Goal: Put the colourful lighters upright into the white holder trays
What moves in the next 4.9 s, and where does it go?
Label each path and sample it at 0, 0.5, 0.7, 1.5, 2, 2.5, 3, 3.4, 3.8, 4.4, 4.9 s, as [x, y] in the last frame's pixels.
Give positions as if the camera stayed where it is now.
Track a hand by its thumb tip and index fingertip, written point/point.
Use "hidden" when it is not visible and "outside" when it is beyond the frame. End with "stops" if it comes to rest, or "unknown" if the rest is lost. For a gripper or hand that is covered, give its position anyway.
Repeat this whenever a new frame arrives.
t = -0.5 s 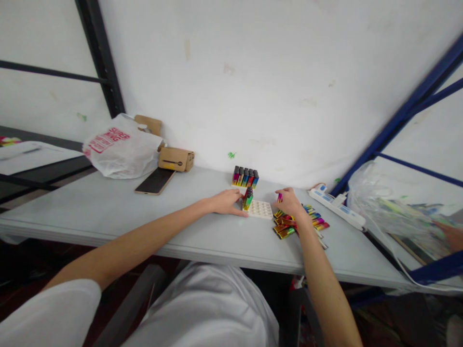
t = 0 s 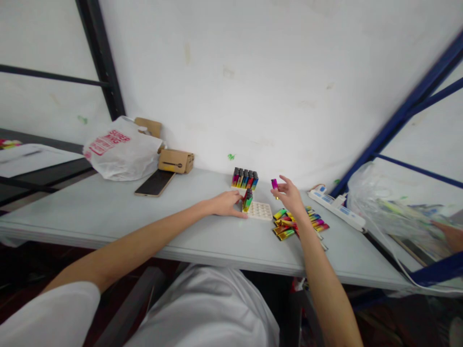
magenta and gold lighter: [276, 188] [279, 187] [280, 189] [269, 192] [254, 204] [252, 206] [248, 207] stops
green and gold lighter: hidden hidden hidden hidden hidden hidden hidden [280, 204] [275, 197] [275, 190] [271, 190]
right hand: [271, 190]/[276, 177] [271, 182]/[272, 192] [269, 182]/[277, 196] [260, 190]/[263, 197] [255, 204]/[255, 210] [248, 208]/[253, 213] [270, 193]/[271, 201] [273, 209]/[277, 204] [271, 199]/[271, 199] [266, 184]/[276, 197] [262, 186]/[267, 196]

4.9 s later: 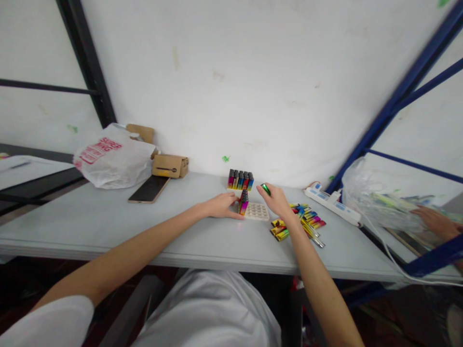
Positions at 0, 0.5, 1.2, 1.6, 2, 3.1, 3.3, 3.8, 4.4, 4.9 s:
white holder tray: [254, 211] [247, 219] stops
green and gold lighter: [266, 190] [246, 202] [250, 196] [250, 202] stops
silver and gold lighter: hidden hidden hidden hidden hidden [266, 206] [261, 205] [261, 196] [266, 193] [260, 189]
left hand: [244, 219]/[239, 207] [232, 222]/[230, 212] [234, 221]/[230, 211] [235, 223]/[231, 210] [236, 224]/[235, 207] unknown
right hand: [257, 187]/[263, 196] [244, 199]/[250, 208] [247, 198]/[251, 203] [247, 202]/[251, 208] [245, 208]/[247, 208] [262, 205]/[261, 206] [261, 208]/[255, 205] [256, 195]/[255, 193] [265, 185]/[267, 200] [263, 182]/[259, 195]

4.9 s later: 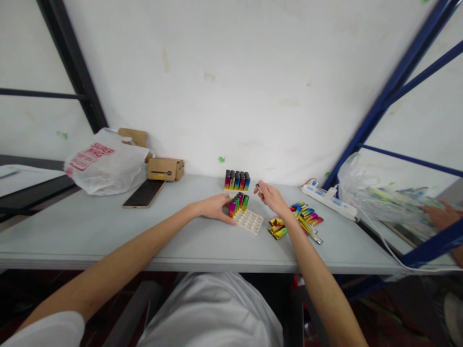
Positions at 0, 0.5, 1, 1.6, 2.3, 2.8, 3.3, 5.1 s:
silver and gold lighter: [257, 189] [247, 206] stops
right hand: [259, 181]/[255, 195] [247, 200]/[250, 202] [243, 203]/[250, 205] [244, 203]/[251, 206] [273, 200]/[275, 201] [292, 206]/[295, 203] [292, 200]/[291, 197] unknown

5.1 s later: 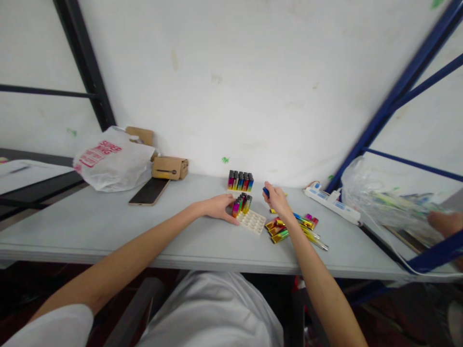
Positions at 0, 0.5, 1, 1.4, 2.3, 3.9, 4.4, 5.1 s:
blue and gold lighter: hidden [264, 195] [258, 201] [247, 206] stops
blue and gold lighter: hidden hidden hidden hidden hidden [274, 189] [268, 193] [259, 204]

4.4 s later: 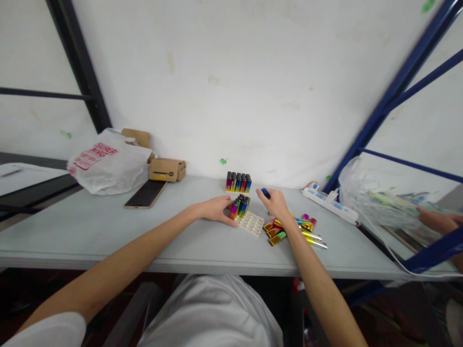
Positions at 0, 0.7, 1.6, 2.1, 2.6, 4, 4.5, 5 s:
blue and gold lighter: [265, 194] [257, 206] [241, 207] stops
red and gold lighter: hidden hidden hidden hidden hidden [281, 208] [271, 194] [264, 194]
right hand: [258, 191]/[265, 201] [252, 193]/[261, 206] [234, 211]/[250, 221] [274, 200]/[276, 201] [292, 217]/[294, 217] [276, 220]/[278, 217] [263, 194]/[265, 194] [257, 186]/[257, 197]

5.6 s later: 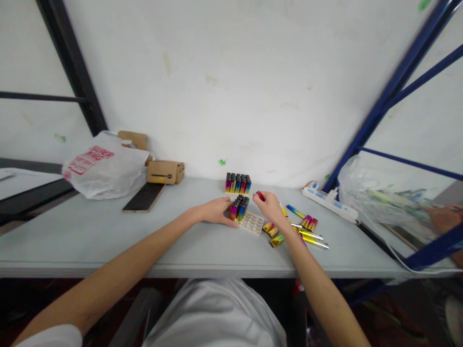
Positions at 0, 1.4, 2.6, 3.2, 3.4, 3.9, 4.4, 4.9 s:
red and gold lighter: [261, 197] [241, 215] stops
red and gold lighter: hidden hidden [269, 197] [264, 196] [263, 199] [266, 193] [263, 197] [258, 206]
right hand: [252, 194]/[261, 204] [237, 218]/[245, 224] [263, 198]/[264, 195] [258, 191]/[259, 198] [255, 191]/[256, 202] [255, 188]/[264, 201] [255, 193]/[262, 204] [252, 199]/[256, 208]

